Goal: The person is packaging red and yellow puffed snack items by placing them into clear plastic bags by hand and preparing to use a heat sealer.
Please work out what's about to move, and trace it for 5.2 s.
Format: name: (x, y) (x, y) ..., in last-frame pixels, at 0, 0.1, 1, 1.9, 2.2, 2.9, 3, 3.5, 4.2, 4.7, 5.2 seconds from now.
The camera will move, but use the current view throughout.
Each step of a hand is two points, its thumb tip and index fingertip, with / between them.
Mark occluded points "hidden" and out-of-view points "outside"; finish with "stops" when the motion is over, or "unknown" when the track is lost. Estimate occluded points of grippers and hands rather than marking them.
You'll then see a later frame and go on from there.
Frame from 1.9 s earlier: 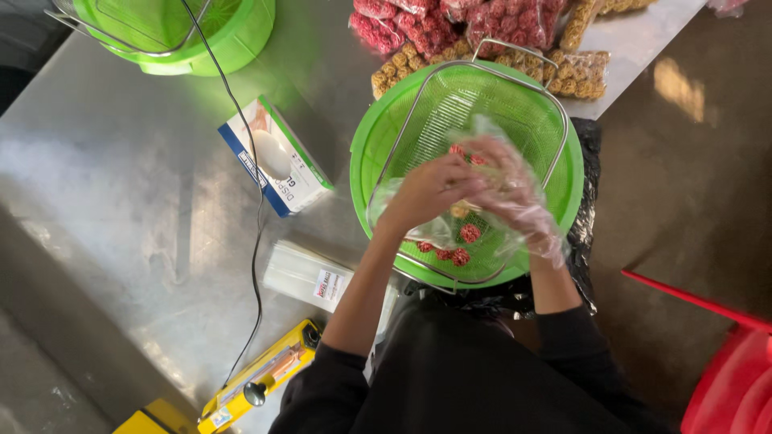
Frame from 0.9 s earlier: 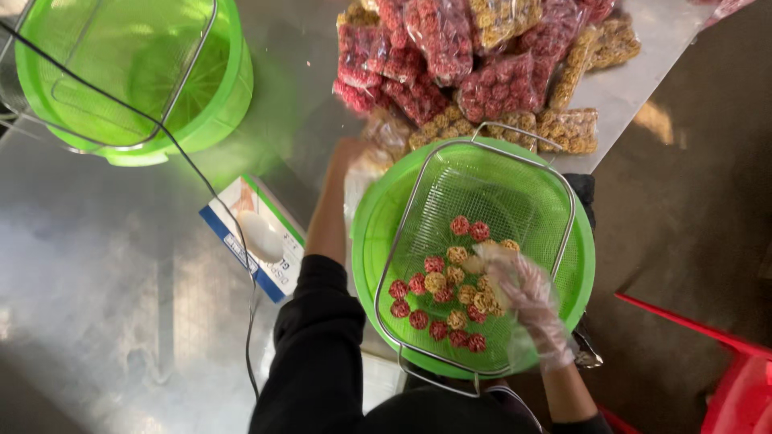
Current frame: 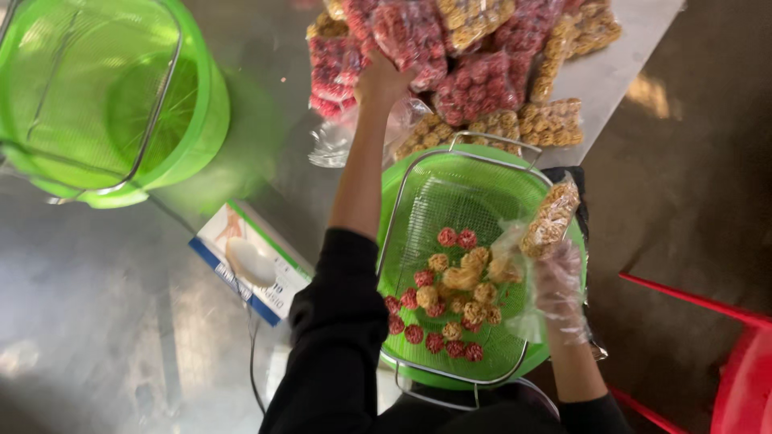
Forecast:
clear bag of yellow puffed snacks: (341, 139) (370, 142) (329, 303) (375, 393) (553, 401) (578, 315) hidden hidden hidden hidden hidden
small clear bag of yellow puffed snacks: (549, 219) (557, 220) (287, 194) stops
clear bag of red puffed snacks: (410, 42) (407, 42) (388, 181) (334, 175) (325, 185) stops
stack of clear plastic bags with a label: (280, 371) (280, 371) (280, 371) (280, 371) (280, 371) (280, 371) (280, 371) (335, 397) (311, 360) (306, 356) (317, 346)
left hand: (421, 68)/(375, 55) (419, 68)/(381, 68) (396, 244)/(361, 213) (276, 371)/(300, 351) (523, 341)/(534, 322) (514, 389)/(509, 385) (441, 405)/(427, 405) (330, 347)/(282, 391) (352, 338)/(324, 321) (337, 338)/(327, 328) (318, 312)/(304, 305)
right hand: (531, 253)/(532, 232) (535, 254)/(534, 234) (374, 246)/(384, 192) (355, 193)/(372, 151) (601, 381)/(557, 321) (564, 274)/(552, 267) (570, 280)/(557, 275) (578, 348)/(579, 330) (499, 376)/(503, 363) (499, 384)/(505, 369) (508, 373)/(509, 360)

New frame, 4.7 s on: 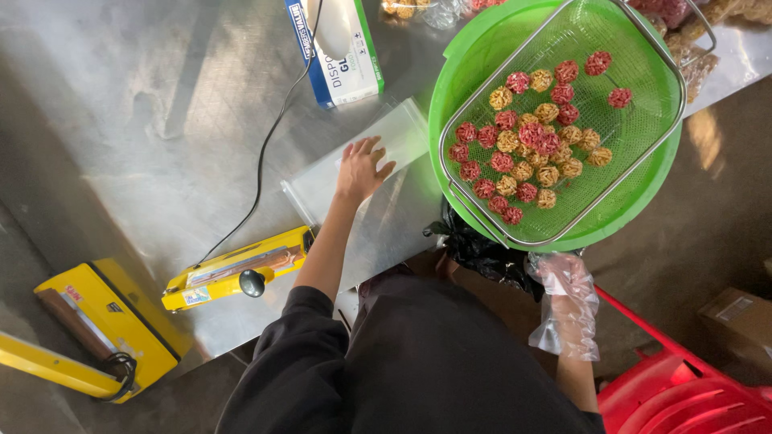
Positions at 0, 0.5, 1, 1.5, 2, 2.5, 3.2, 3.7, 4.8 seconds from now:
stack of clear plastic bags with a label: (357, 160) (366, 161) (366, 175) stops
clear labeled bag for mixed snacks: hidden hidden (320, 168) (346, 137) (345, 142) (394, 151) (535, 173) (474, 335) (476, 273)
left hand: (393, 164)/(384, 152) (390, 129)/(381, 114) (390, 152)/(397, 149) (402, 160)/(405, 160) (420, 140)/(416, 117) (390, 120)/(401, 112) (493, 337)/(536, 314) (426, 352)/(437, 313) (467, 301)/(460, 261)
right hand: (542, 265)/(552, 258) (543, 267)/(546, 259) (536, 271)/(542, 260) (550, 269)/(556, 258) (563, 273)/(568, 263) (515, 182)/(506, 170) (469, 163)/(453, 95) outside (642, 245)/(634, 224)

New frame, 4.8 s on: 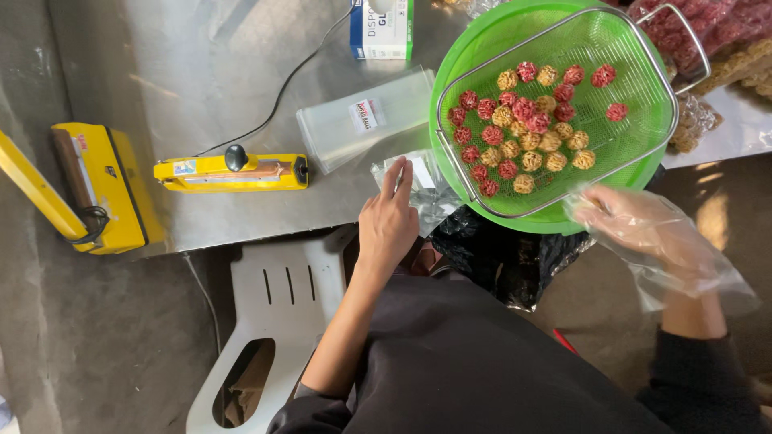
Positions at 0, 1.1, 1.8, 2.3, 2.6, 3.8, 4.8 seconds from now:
clear labeled bag for mixed snacks: (416, 183) (395, 76) (386, 76) (390, 77) (394, 79) (366, 56) (374, 68)
left hand: (404, 211)/(405, 165) (391, 115)/(398, 52) (377, 102)/(393, 52) (378, 98)/(392, 53) (380, 114)/(394, 46) (343, 30)/(355, 26) (361, 107)/(359, 35)
right hand: (568, 214)/(569, 206) (509, 98)/(514, 82) (443, 130)/(443, 89) (446, 142)/(439, 115) (479, 116)/(482, 93) (473, 185)/(495, 135) (368, 86)/(364, 35)

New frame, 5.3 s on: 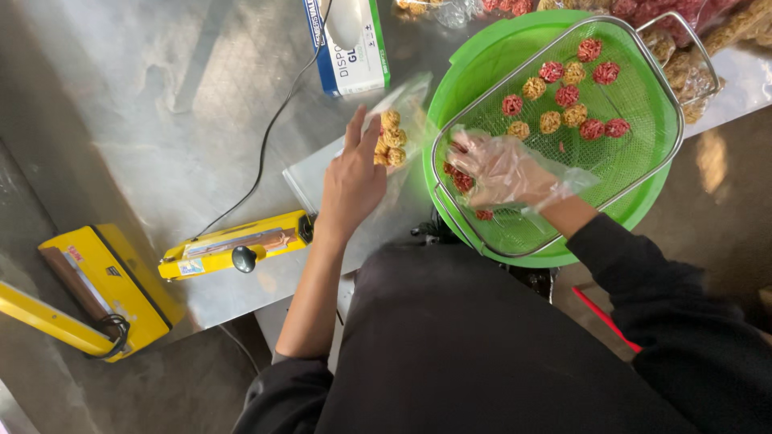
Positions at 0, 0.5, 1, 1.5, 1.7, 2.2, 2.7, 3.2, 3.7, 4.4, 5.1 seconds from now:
clear labeled bag for mixed snacks: (393, 135) (401, 137) (403, 135) (408, 131) (403, 136) (401, 172) (383, 157) (379, 147) (372, 158) (385, 179) (383, 156)
left hand: (376, 170)/(381, 114) (380, 170)/(375, 112) (402, 178)/(384, 106) (388, 167)/(383, 95) (376, 182)/(372, 109) (388, 207)/(368, 139) (362, 167)/(347, 109) (364, 183)/(349, 130) (351, 194)/(325, 135) (383, 220)/(366, 150) (356, 175)/(349, 124)
right hand: (465, 201)/(449, 149) (478, 206)/(466, 186) (420, 148)/(438, 111) (495, 159)/(529, 97) (503, 213)/(519, 168) (496, 155)/(500, 137) (521, 111)/(535, 107) (494, 257)/(482, 231) (534, 241)/(513, 209) (435, 188)/(429, 168) (474, 225)/(486, 207)

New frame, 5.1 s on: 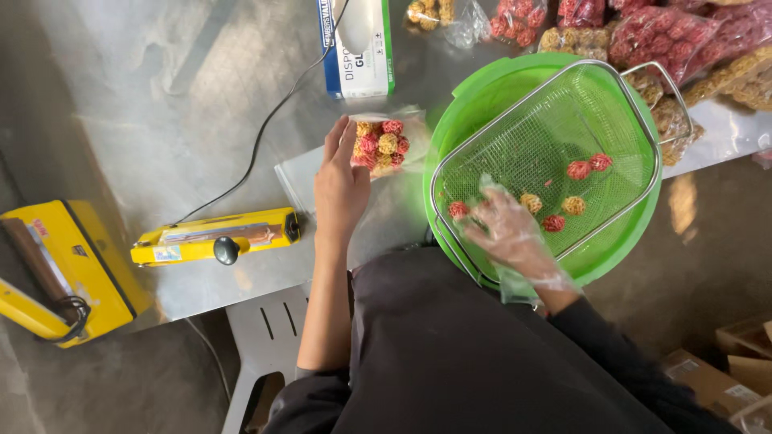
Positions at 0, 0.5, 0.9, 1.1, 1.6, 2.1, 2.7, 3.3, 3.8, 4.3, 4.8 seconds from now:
small clear bag of yellow puffed snacks: (437, 14) (437, 14) (437, 14) (437, 14) (437, 14) (437, 14) (437, 14) (437, 14) (437, 14) (414, 3) (500, 28)
clear bag of red puffed snacks: (519, 20) (519, 20) (519, 20) (519, 20) (519, 20) (519, 20) (519, 20) (519, 20) (519, 20) outside outside
clear labeled bag for mixed snacks: (382, 145) (380, 136) (379, 160) (371, 163) (391, 143) (393, 119) (389, 137) (379, 156) (370, 146) (230, 4) (286, 17)
left hand: (354, 161)/(352, 109) (353, 168)/(342, 104) (367, 201)/(356, 137) (353, 194)/(342, 128) (358, 159)/(372, 112) (359, 152)/(356, 88) (367, 182)/(358, 110) (363, 192)/(345, 124) (349, 174)/(338, 117) (226, 46)/outside (295, 38)/outside
right hand: (463, 224)/(475, 207) (490, 238)/(483, 219) (403, 196)/(405, 166) (455, 168)/(454, 149) (586, 151)/(599, 133) (488, 244)/(483, 205) (484, 240)/(467, 219) (420, 164)/(423, 127) (466, 149)/(475, 124) (450, 6)/outside outside

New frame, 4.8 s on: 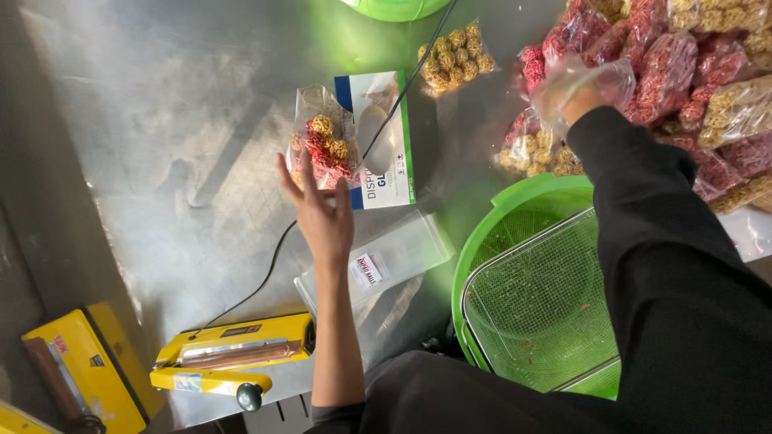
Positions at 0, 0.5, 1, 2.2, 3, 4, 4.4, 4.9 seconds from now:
small clear bag of yellow puffed snacks: (534, 152) (537, 211) (581, 298) (592, 247) (542, 127) (656, 357) (658, 363) (624, 313)
clear bag of red puffed snacks: (531, 121) (596, 206) (601, 283) (600, 278) (585, 159) hidden hidden hidden
clear bag of yellow puffed snacks: hidden hidden hidden hidden (664, 114) (702, 314) (706, 312) (678, 321)
large clear bag of red puffed snacks: (706, 169) (706, 169) (706, 169) (706, 169) (706, 169) (706, 169) (684, 177) (725, 240)
left hand: (338, 183)/(302, 153) (548, 224)/(516, 169) (602, 275)/(594, 273) (616, 171)/(610, 195) (645, 124)/(635, 97) (685, 320)/(699, 311) (665, 324)/(676, 319) (702, 264)/(682, 218)
right hand: (519, 120)/(513, 100) (581, 276)/(667, 224) (608, 286)/(637, 275) (598, 285)/(592, 267) (706, 263)/(697, 253) outside (642, 191)/(638, 176) (720, 250)/outside

